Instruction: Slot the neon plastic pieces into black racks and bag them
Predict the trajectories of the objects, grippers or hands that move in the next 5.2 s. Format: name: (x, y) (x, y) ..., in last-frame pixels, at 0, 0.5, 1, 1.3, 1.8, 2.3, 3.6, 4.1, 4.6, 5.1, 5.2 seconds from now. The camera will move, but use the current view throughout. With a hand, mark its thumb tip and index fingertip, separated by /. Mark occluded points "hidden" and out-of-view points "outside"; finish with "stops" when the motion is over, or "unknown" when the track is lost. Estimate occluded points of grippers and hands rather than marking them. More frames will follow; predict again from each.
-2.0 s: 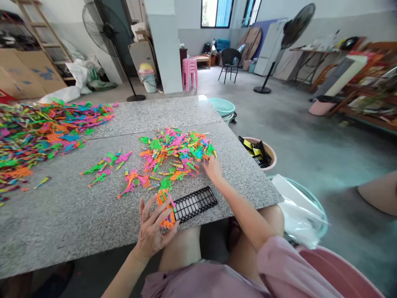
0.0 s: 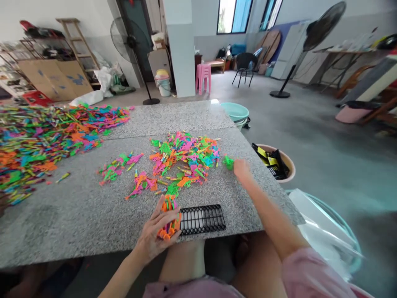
green plastic pieces: (229, 162) (186, 208) (181, 209) (181, 212) hidden hidden hidden hidden hidden hidden hidden
pink and blue plastic pieces: hidden hidden hidden hidden (218, 160) (204, 204) (182, 224) (182, 221) (180, 223) hidden hidden
orange and green plastic pieces: hidden hidden hidden hidden hidden hidden hidden (234, 186) (196, 208) (183, 208) (182, 206)
right hand: (238, 166)/(234, 167) (183, 212)/(181, 208) (181, 209)/(177, 201) (189, 202)/(184, 193) (227, 167)/(224, 165) (198, 221)/(202, 217) (199, 180)/(193, 178) (236, 186)/(238, 180) (187, 210)/(185, 208) (180, 210)/(177, 203) (182, 211)/(178, 205)

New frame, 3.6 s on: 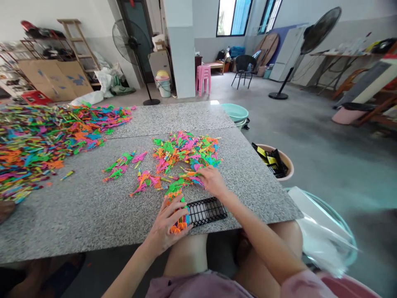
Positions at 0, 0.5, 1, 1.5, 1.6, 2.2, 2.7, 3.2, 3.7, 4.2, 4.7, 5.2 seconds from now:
orange and green plastic pieces: hidden (235, 183) (199, 204) (186, 204) (186, 202) (187, 202) hidden hidden hidden hidden hidden hidden
pink and blue plastic pieces: hidden hidden hidden hidden hidden (230, 184) (243, 182) (216, 200) (195, 215) (197, 216) (195, 215) (200, 217)
left hand: (188, 222)/(189, 214) (186, 222)/(189, 213) (185, 223)/(188, 214) (187, 224)/(191, 216) (186, 224)/(191, 215) (186, 232)/(191, 209) (188, 221)/(195, 213) stops
right hand: (202, 177)/(196, 176) (238, 183)/(239, 178) (190, 206)/(189, 204) (184, 206)/(181, 199) (186, 207)/(182, 201) (240, 179)/(235, 181) (242, 187)/(249, 189) (206, 214)/(208, 208) (196, 224)/(195, 218) (193, 226)/(194, 221) stops

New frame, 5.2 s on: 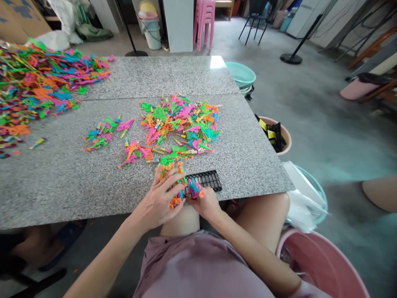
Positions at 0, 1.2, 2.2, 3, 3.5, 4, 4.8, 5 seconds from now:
pink and green plastic pieces: hidden (229, 162) (184, 178) hidden hidden hidden hidden hidden
blue and pink plastic pieces: hidden hidden hidden (221, 162) (201, 180) (186, 190) stops
left hand: (180, 196)/(187, 190) (184, 198)/(189, 189) (188, 198)/(194, 194) (183, 196)/(188, 192) (182, 197)/(188, 191) (187, 199)/(192, 187) (184, 196)/(190, 188) (182, 198)/(189, 188)
right hand: (188, 196)/(188, 193) (236, 171)/(234, 167) (182, 179)/(178, 175) (228, 171)/(228, 170) (190, 193)/(194, 187) (187, 198)/(183, 186) (223, 167)/(219, 165) (236, 159)/(231, 157)

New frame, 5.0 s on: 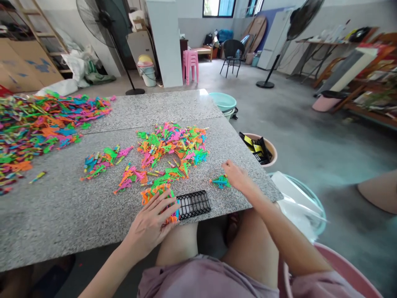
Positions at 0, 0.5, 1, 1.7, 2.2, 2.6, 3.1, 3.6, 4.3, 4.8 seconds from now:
green and blue plastic pieces: (220, 181) (205, 189) (184, 197) (181, 199) (177, 197) (175, 199) (175, 197) (174, 196) hidden hidden
orange and green plastic pieces: hidden hidden hidden hidden hidden hidden (196, 179) (197, 173) (188, 212) (177, 210)
right hand: (224, 175)/(220, 174) (190, 191)/(189, 190) (180, 197)/(179, 195) (179, 202)/(176, 200) (190, 182)/(185, 181) (179, 176)/(178, 177) (184, 177)/(185, 178) (202, 179)/(199, 178) (182, 219)/(184, 220) (182, 221)/(178, 216)

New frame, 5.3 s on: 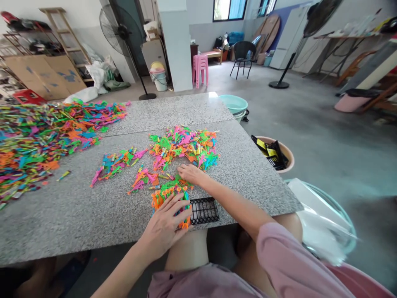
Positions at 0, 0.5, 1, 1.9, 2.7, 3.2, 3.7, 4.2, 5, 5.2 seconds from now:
green and orange plastic pieces: (183, 180) (216, 182) (225, 192) (191, 195) hidden hidden hidden hidden hidden hidden
pink and green plastic pieces: hidden hidden (205, 178) (205, 178) (214, 185) (204, 214) (196, 213) hidden hidden hidden
blue and green plastic pieces: hidden hidden hidden hidden hidden hidden hidden (207, 170) (198, 183) (198, 183)
right hand: (181, 174)/(181, 177) (213, 187)/(212, 186) (214, 193)/(215, 191) (187, 200)/(185, 196) (216, 194)/(221, 195) (196, 221)/(198, 222) (198, 213)/(196, 207) (217, 176)/(214, 178) (207, 176)/(202, 176) (199, 174)/(193, 173)

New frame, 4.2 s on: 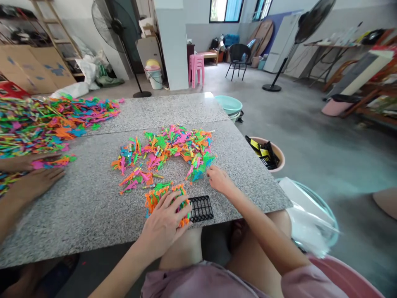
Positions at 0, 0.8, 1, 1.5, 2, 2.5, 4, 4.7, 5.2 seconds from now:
blue and green plastic pieces: (202, 168) (192, 180) (192, 180) (192, 180) (209, 204) (206, 205) hidden hidden hidden
pink and green plastic pieces: hidden hidden hidden hidden (210, 177) (210, 177) (216, 182) (193, 215) hidden
right hand: (212, 175)/(208, 176) (202, 174)/(197, 175) (194, 173)/(188, 172) (191, 170)/(188, 173) (192, 221)/(196, 218) (195, 214)/(196, 213) (212, 189)/(214, 186) (192, 223)/(190, 216) (200, 164)/(195, 166)

